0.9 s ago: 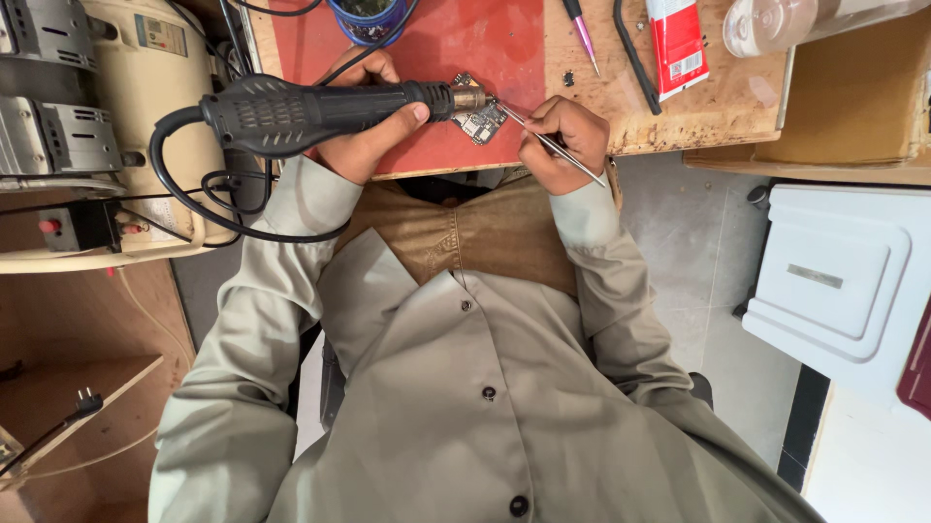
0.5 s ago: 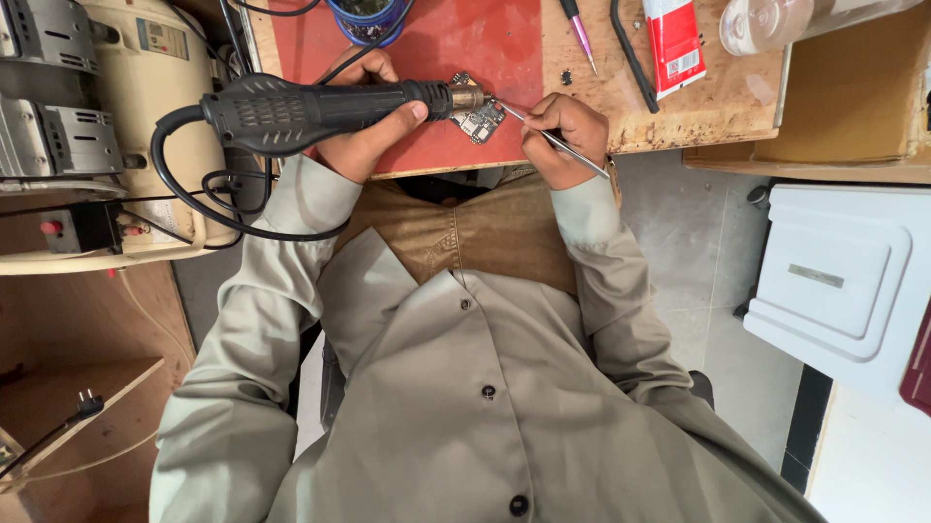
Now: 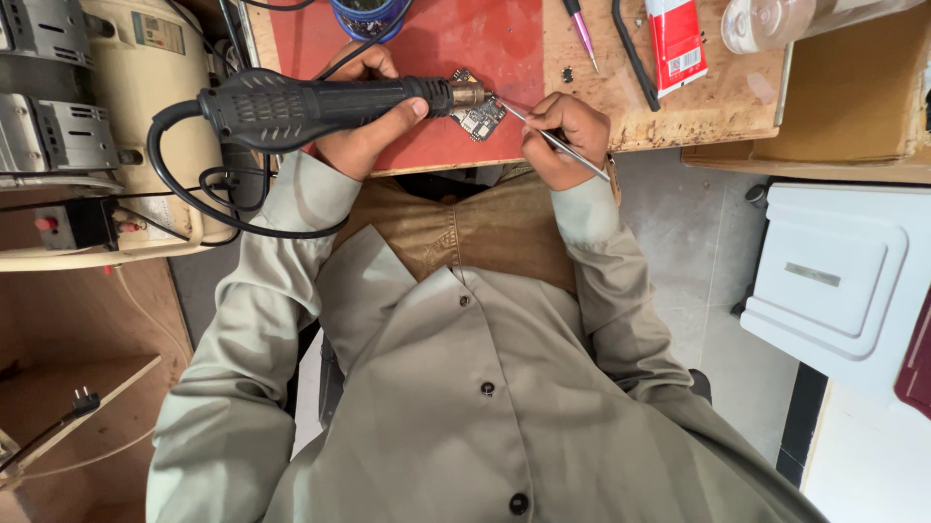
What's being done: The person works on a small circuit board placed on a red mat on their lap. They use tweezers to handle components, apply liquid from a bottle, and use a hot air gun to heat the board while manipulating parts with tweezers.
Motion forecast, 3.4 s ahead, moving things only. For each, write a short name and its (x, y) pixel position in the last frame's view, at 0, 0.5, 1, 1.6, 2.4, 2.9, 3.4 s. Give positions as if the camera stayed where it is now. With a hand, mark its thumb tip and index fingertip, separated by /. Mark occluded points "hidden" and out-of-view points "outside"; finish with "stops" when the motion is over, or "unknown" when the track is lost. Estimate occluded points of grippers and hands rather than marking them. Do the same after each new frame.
black hot air gun: (330, 106) (331, 108) (331, 109) (329, 117) (344, 121) stops
left hand: (420, 105)/(389, 94) (421, 107)/(388, 101) (420, 106)/(387, 98) (413, 110)/(386, 94) (428, 114)/(393, 112) (427, 115)/(390, 116) (426, 108)/(394, 106)

